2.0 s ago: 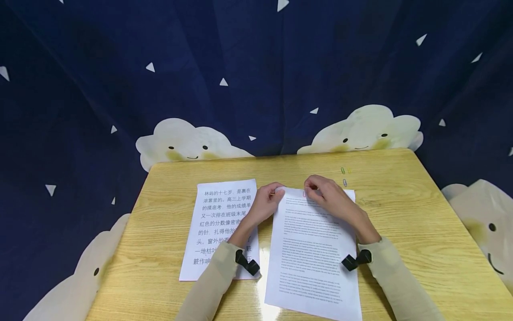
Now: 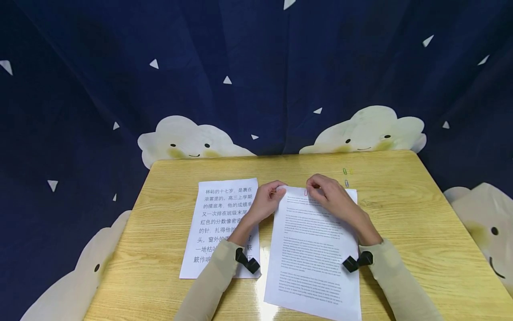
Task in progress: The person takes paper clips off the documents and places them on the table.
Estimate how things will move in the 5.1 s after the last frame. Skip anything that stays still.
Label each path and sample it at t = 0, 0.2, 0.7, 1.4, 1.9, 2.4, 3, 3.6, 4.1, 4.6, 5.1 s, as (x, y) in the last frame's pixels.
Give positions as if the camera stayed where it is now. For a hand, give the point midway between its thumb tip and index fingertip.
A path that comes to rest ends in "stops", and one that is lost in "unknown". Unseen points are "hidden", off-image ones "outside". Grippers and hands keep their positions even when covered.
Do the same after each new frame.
red paper clip: (305, 192) (306, 192) (305, 191) (304, 189) (320, 177) (316, 179) (323, 178) (332, 177) (340, 176) (348, 175) (355, 179)
white small-print document stack: (314, 249) (315, 249) (314, 248) (314, 247) (316, 244) (311, 242) (310, 241) stops
left hand: (290, 190) (289, 189) (289, 188) (289, 188) (288, 186) (285, 185) (282, 184) stops
right hand: (309, 189) (309, 188) (309, 187) (309, 186) (324, 175) (321, 178) (328, 174) (336, 174) (344, 172) (352, 171) (360, 174)

